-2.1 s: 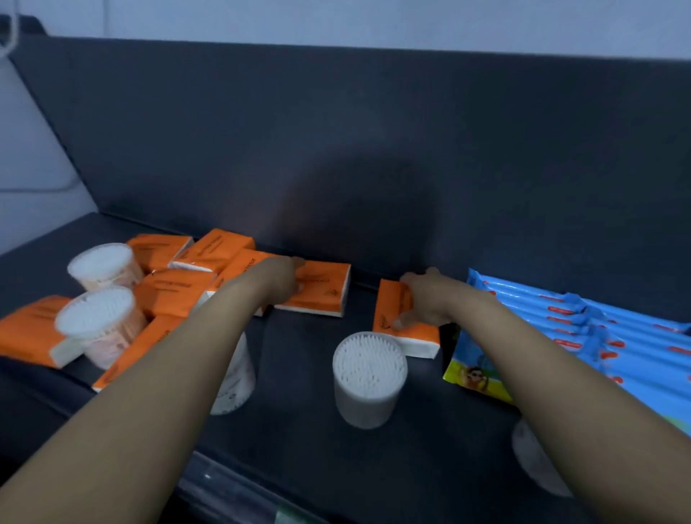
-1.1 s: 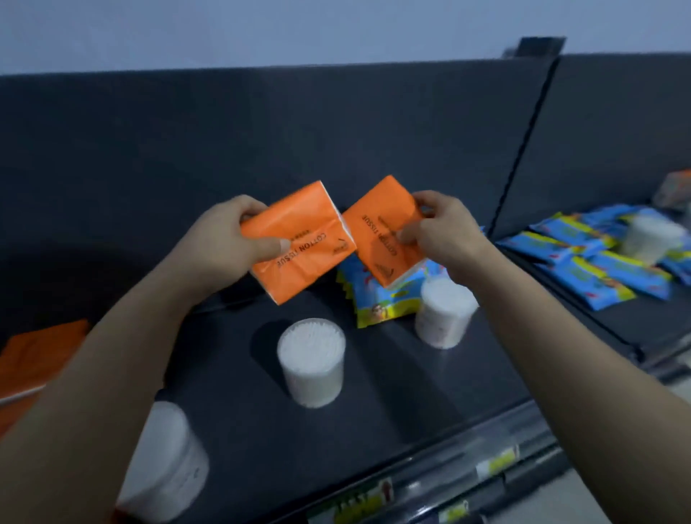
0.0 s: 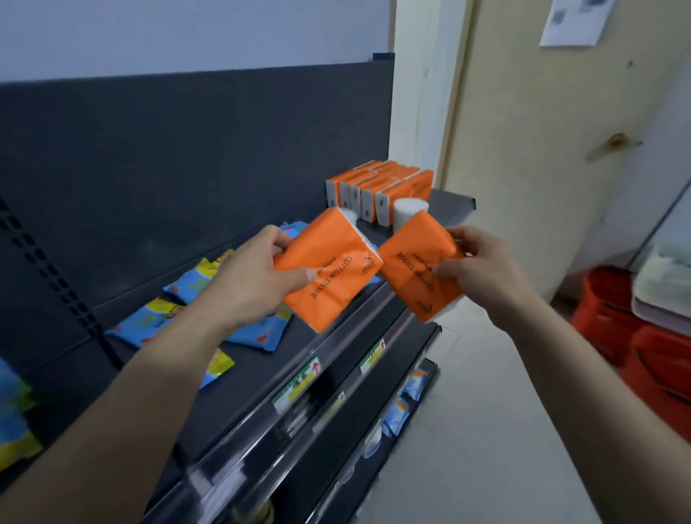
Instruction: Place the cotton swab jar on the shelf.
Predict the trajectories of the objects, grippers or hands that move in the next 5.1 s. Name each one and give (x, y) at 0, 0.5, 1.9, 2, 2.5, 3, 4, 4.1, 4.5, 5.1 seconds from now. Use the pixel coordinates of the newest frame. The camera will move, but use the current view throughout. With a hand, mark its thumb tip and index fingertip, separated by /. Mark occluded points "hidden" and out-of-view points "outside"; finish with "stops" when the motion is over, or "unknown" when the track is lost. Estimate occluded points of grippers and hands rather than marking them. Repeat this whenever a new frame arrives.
orange cotton tissue pack: (329, 268) (339, 160) (331, 142) (332, 145) (352, 164) (355, 170) (323, 173) stops
orange cotton tissue pack: (421, 266) (397, 186) (315, 211) (316, 212) (314, 205) (311, 197) stops
blue and yellow wet wipes pack: hidden (203, 282) (203, 282) (203, 282) (203, 282) (203, 282) (206, 286) (205, 287) (205, 264) (105, 252)
blue and yellow wet wipes pack: hidden (303, 254) (303, 254) (303, 254) (303, 254) (303, 254) (301, 255) (300, 257) (295, 237) (180, 211)
left hand: (317, 268)/(302, 247) (318, 186)/(312, 165) (293, 183)/(288, 167) (296, 186)/(291, 170) (330, 193)/(322, 181) (326, 200)/(314, 187) (211, 276)/(181, 274) (218, 279)/(178, 280) (212, 264)/(196, 269) (108, 276)/(80, 271)
right hand: (434, 269)/(433, 229) (408, 177)/(402, 154) (319, 184)/(301, 185) (320, 184)/(303, 185) (334, 156)/(320, 159) (338, 154)/(326, 156) (283, 258)/(272, 234) (284, 260)/(277, 232) (285, 239)/(280, 218) (171, 210)/(165, 204)

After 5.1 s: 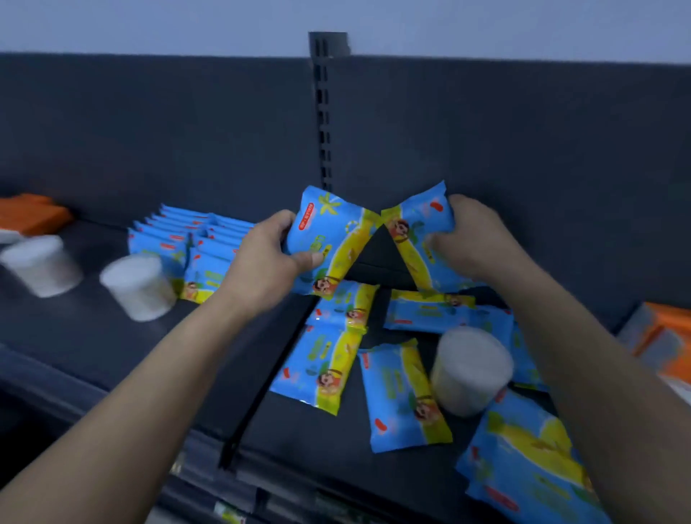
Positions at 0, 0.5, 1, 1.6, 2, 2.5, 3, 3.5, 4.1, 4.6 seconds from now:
blue and yellow wet wipes pack: (329, 240) (75, 212) (90, 220) (148, 254) (160, 255) (163, 254) (154, 261) stops
blue and yellow wet wipes pack: (429, 240) (164, 227) (162, 234) (182, 275) (185, 265) (183, 265) (185, 270) stops
left hand: (322, 258)/(311, 241) (82, 227)/(58, 210) (73, 229)/(76, 218) (129, 260)/(147, 248) (147, 256)/(152, 240) (153, 255)/(159, 225) (97, 213)/(107, 204) outside outside outside
right hand: (431, 230)/(434, 221) (198, 220)/(214, 213) (193, 229)/(192, 222) (201, 269)/(203, 253) (205, 264)/(212, 248) (210, 256)/(209, 249) (158, 210)/(169, 203) (3, 193)/(22, 178) (1, 217)/(53, 210) (17, 218)/(44, 211)

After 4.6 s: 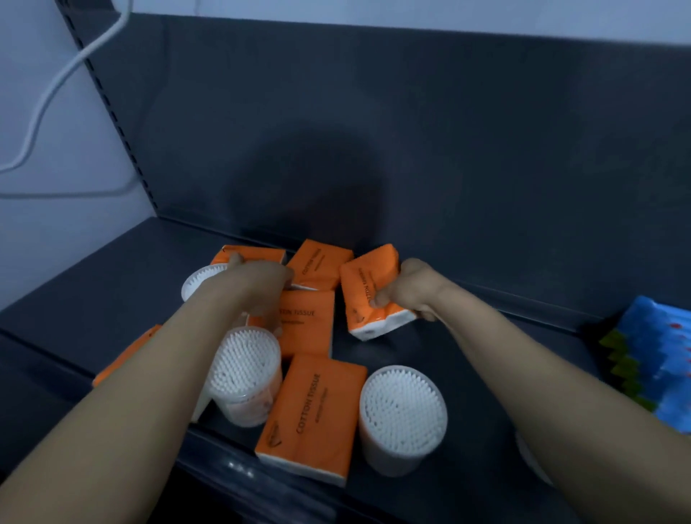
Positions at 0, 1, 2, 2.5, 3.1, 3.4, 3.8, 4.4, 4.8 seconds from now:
orange cotton tissue pack: (302, 321) outside hidden hidden hidden hidden hidden hidden outside
orange cotton tissue pack: (377, 292) outside hidden hidden outside outside outside outside outside
left hand: (283, 331)/(287, 291) outside unknown
right hand: (368, 307)/(384, 288) outside unknown

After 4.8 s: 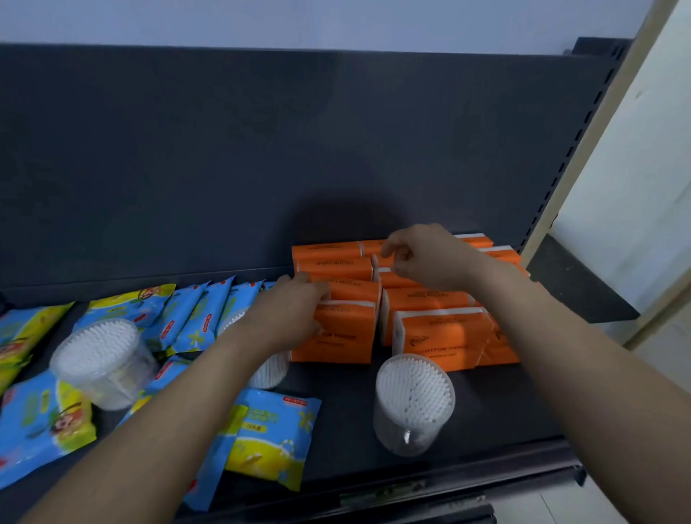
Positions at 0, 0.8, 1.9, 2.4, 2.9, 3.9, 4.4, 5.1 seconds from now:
blue and yellow wet wipes pack: (213, 454) (213, 454) (198, 432) (125, 424) outside outside outside outside
blue and yellow wet wipes pack: (272, 434) (272, 434) (274, 440) (226, 405) outside outside outside outside
left hand: (323, 326)/(325, 300) (288, 302)/(284, 283) (167, 469)/(125, 450) (81, 475)/(73, 424) outside outside outside outside
right hand: (395, 259)/(380, 253) (346, 276)/(332, 262) (239, 457)/(261, 405) (205, 391)/(207, 364) outside outside outside outside

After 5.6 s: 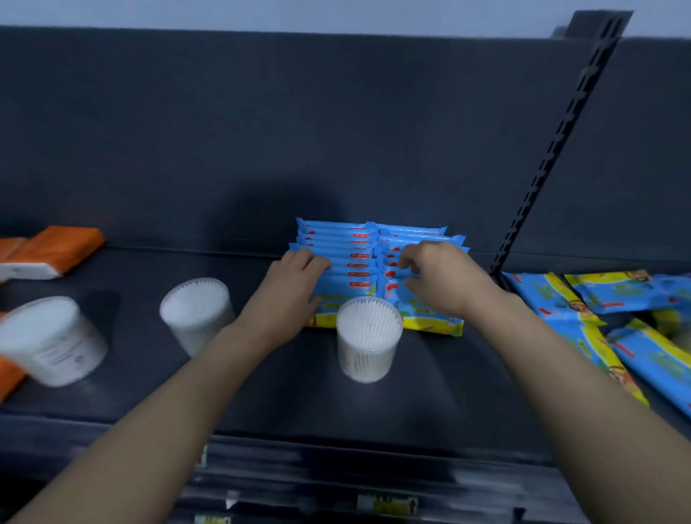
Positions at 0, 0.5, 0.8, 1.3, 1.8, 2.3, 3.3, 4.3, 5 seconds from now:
blue and yellow wet wipes pack: (337, 294) (301, 304) hidden hidden hidden hidden hidden hidden hidden
blue and yellow wet wipes pack: (421, 305) (446, 302) stops
orange cotton tissue pack: (9, 373) (9, 373) (9, 373) outside outside outside (371, 302) outside outside
orange cotton tissue pack: (52, 251) (52, 251) (52, 251) (44, 249) (69, 262) (116, 280) (534, 296) outside outside
left hand: (317, 296)/(326, 262) (142, 285)/(147, 269) outside outside outside outside (358, 239)/(364, 239) outside outside
right hand: (411, 275)/(401, 262) (246, 254)/(244, 233) (75, 251)/(80, 228) (21, 256)/(25, 231) (43, 256)/(30, 229) (53, 282)/(83, 249) (514, 269)/(550, 246) outside outside

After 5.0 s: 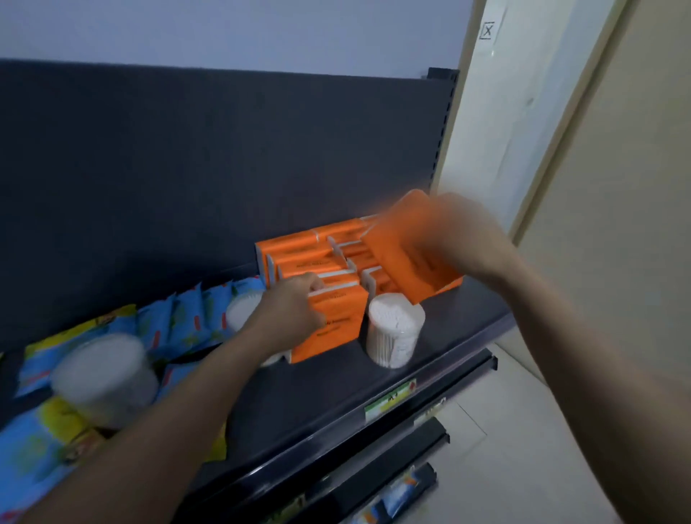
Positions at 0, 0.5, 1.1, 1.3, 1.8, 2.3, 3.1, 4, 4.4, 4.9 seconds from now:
orange cotton tissue pack: (326, 321) (331, 318) (340, 313) stops
orange cotton tissue pack: (413, 246) (402, 237) (427, 257) (446, 255) (478, 278) (481, 277) (453, 289) hidden hidden hidden
clear cotton swab jar: (106, 380) (106, 380) (106, 380) (106, 380) (106, 380) (106, 380) (115, 375) (41, 388) outside outside
clear cotton swab jar: (250, 321) (250, 321) (250, 321) (250, 321) (250, 321) (250, 321) (256, 328) (171, 329) (52, 417) outside
left hand: (319, 316)/(325, 294) (331, 307)/(326, 281) (347, 305)/(333, 272) (372, 273)/(365, 258) (407, 275)/(405, 268) (391, 293)/(388, 285) (130, 392)/(105, 374) (12, 360)/outside outside outside
right hand: (403, 227)/(418, 212) (391, 225)/(396, 205) (415, 256)/(407, 235) (431, 257)/(420, 233) (464, 281)/(457, 261) (441, 268)/(430, 247) (248, 347)/(238, 292) (126, 332)/(141, 288) outside outside

